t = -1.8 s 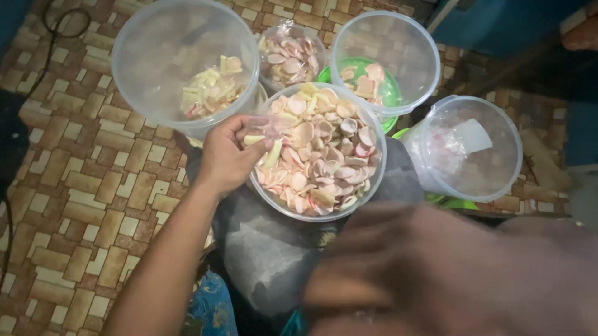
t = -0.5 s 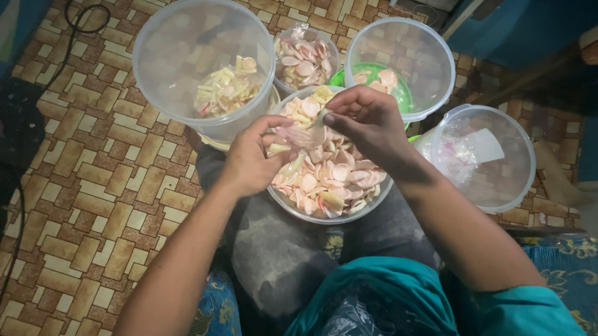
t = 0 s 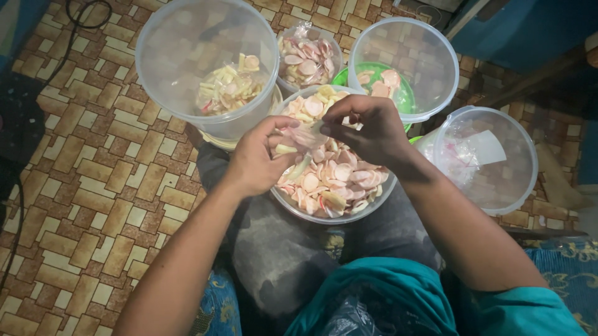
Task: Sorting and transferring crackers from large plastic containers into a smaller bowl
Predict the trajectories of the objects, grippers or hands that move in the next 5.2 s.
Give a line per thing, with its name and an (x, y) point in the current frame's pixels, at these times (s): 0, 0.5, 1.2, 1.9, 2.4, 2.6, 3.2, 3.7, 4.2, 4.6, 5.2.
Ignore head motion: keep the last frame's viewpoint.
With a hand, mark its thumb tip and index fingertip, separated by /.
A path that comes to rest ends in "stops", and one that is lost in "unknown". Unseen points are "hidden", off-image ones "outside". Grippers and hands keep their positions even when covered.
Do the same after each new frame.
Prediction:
pale yellow stick cracker: (317, 126) (310, 133) (307, 140) (309, 141) (308, 142) (307, 142) (306, 143) (297, 133) (296, 133) (294, 132) (290, 137)
left hand: (297, 157)/(293, 121) (299, 159)/(306, 134) (299, 140)/(302, 131) (307, 158)/(304, 124) (304, 153)/(303, 128) (304, 146)/(305, 129) (299, 144)/(293, 120) (304, 153)/(286, 106) (303, 148)/(291, 114) stops
right hand: (318, 131)/(322, 121) (314, 134)/(316, 128) (310, 148)/(310, 129) (313, 143)/(314, 130) (309, 149)/(313, 132) (312, 144)/(316, 134) (315, 144)/(317, 134) (314, 140)/(317, 134) (315, 141)/(318, 139) (316, 139)/(320, 138) (315, 147)/(317, 144)

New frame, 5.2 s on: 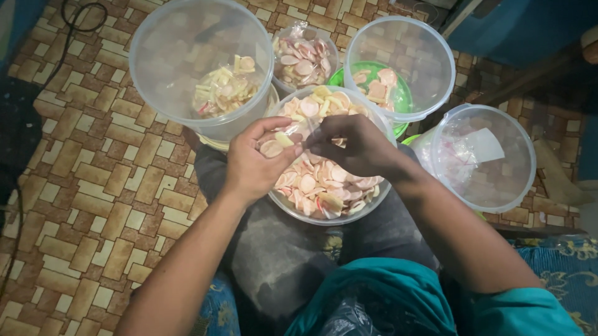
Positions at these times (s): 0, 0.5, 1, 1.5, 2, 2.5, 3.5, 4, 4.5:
small clear bag of yellow crackers: (285, 139) (271, 132) (271, 134) (277, 136) (286, 140) (292, 142) (289, 151) stops
pale yellow stick cracker: (284, 140) (265, 132) (266, 134) (270, 136) (279, 142) (282, 143) hidden hidden hidden
pale yellow stick cracker: hidden hidden hidden (339, 151) (324, 136) (317, 140) hidden hidden hidden
left hand: (300, 147)/(287, 115) (278, 135)/(264, 108) (282, 137)/(270, 112) (286, 139)/(273, 114) (294, 147)/(285, 118) (299, 150)/(289, 122) (296, 139)/(288, 126) (288, 132)/(283, 124) (287, 129)/(283, 123)
right hand: (309, 149)/(311, 147) (358, 177)/(352, 171) (331, 188)/(337, 182) (342, 153)/(337, 143) (325, 140)/(325, 126) (321, 139)/(318, 128) (304, 148)/(304, 135) (304, 147)/(300, 137) (303, 148)/(301, 142)

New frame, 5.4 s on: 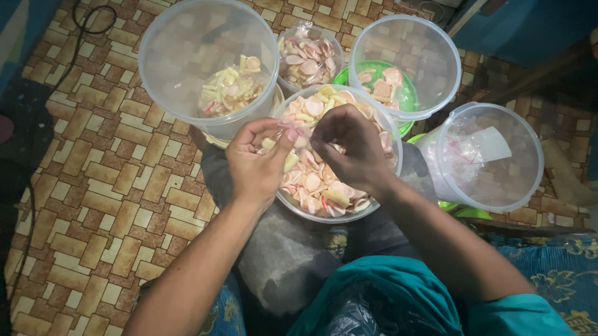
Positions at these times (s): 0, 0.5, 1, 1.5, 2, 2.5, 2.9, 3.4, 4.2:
small clear bag of yellow crackers: (286, 145) (286, 143) (289, 144) (306, 156) (305, 161) (300, 153) (301, 155) (307, 159) (315, 161)
left hand: (291, 128)/(274, 119) (295, 131)/(275, 117) (290, 132)/(271, 120) (304, 150)/(303, 126) (300, 160)/(302, 130) (294, 162)/(299, 137) (297, 164)/(302, 138) (299, 160)/(304, 138) (303, 159)/(307, 143)
right hand: (311, 142)/(316, 123) (313, 138)/(329, 117) (316, 131)/(334, 122) (315, 141)/(318, 147) (315, 158)/(311, 156) (318, 165)/(311, 160) (314, 163)/(315, 155) (313, 161)/(318, 164) (324, 157)/(327, 160)

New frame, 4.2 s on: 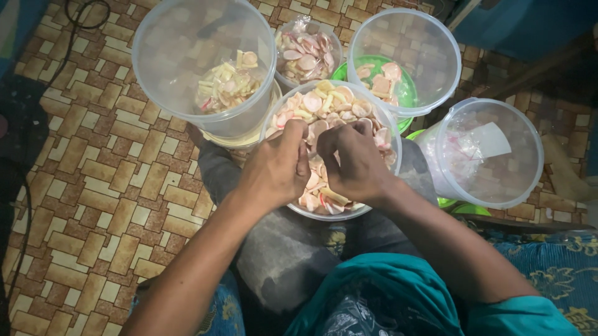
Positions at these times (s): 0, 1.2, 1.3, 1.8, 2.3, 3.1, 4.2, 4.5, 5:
small clear bag of yellow crackers: (313, 157) (321, 160) (317, 159) (313, 160) (312, 116) hidden hidden hidden hidden
small clear bag for round crackers: hidden hidden hidden hidden hidden hidden (517, 93) (516, 93) (487, 93)
bunch of empty clear plastic bags: (462, 153) (462, 153) (462, 153) (462, 153) (462, 153) (462, 153) (490, 118) (488, 121) (460, 154)
left hand: (301, 155)/(305, 138) (304, 162)/(301, 137) (306, 164)/(303, 140) (300, 160)/(295, 134) (283, 102)/(277, 86) (469, 157)/(480, 150) (505, 86)/(505, 87) (499, 79)/(501, 84) (477, 80)/(483, 79)
right hand: (323, 153)/(326, 156) (323, 168)/(327, 149) (320, 167)/(319, 157) (351, 159)/(351, 151) (503, 132)/(505, 123) (538, 118)/(545, 104) (541, 129)/(544, 95) (541, 121)/(551, 111) (531, 141)/(527, 122)

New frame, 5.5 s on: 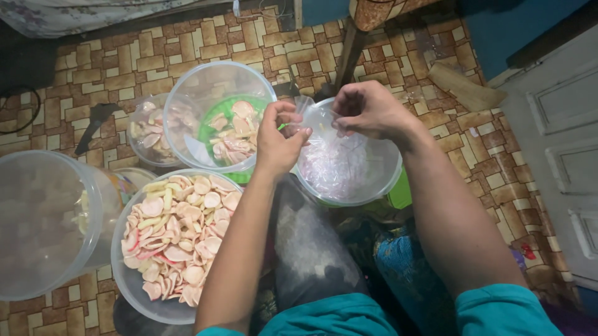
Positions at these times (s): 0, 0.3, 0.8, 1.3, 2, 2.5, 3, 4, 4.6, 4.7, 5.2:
small clear bag for round crackers: (311, 119) (320, 129) (323, 133) (284, 125) (192, 174) (132, 272) (120, 279) (82, 294) (98, 290) (104, 291) (111, 298)
round pink cracker: hidden hidden hidden hidden hidden hidden hidden hidden (161, 260) (137, 270) (119, 279)
left hand: (308, 130)/(293, 108) (311, 135)/(301, 121) (316, 129)/(315, 125) (271, 121)/(264, 120) (187, 190)/(178, 192) (127, 273)/(114, 267) (120, 293)/(105, 286) (95, 304)/(64, 293) (110, 299)/(79, 288) (113, 299)/(86, 291) (123, 295)/(101, 292)
right hand: (336, 127)/(332, 114) (345, 130)/(338, 124) (343, 138)/(344, 136) (335, 119)/(333, 107) (204, 200)/(213, 204) (139, 272)/(144, 268) (131, 260)/(134, 261) (201, 246)/(197, 237) (163, 259)/(160, 249) (141, 270)/(141, 256) (100, 306)/(102, 298)

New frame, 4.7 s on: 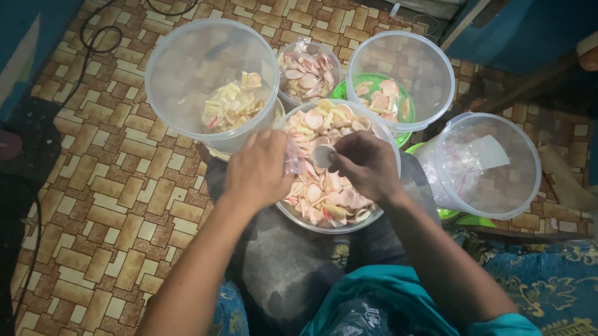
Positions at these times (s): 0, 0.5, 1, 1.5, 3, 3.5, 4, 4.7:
small clear bag for round crackers: (292, 157) (301, 165) (298, 173) (282, 146) (302, 149) (300, 151) (302, 148) (309, 154)
round pink cracker: (324, 156) (307, 155) (289, 153) (272, 152) (283, 153) (288, 155) (288, 153) (295, 159)
left hand: (292, 169)/(284, 149) (301, 170)/(290, 157) (309, 187)/(294, 159) (275, 147)/(275, 126) (291, 150)/(294, 134) (307, 164)/(304, 135) (294, 153)/(302, 126) (300, 158)/(309, 139)
right hand: (330, 157)/(333, 147) (303, 163)/(300, 160) (301, 178)/(295, 183) (338, 170)/(331, 164) (329, 155)/(334, 142) (312, 163)/(319, 133) (321, 153)/(325, 136) (326, 161)/(334, 149)

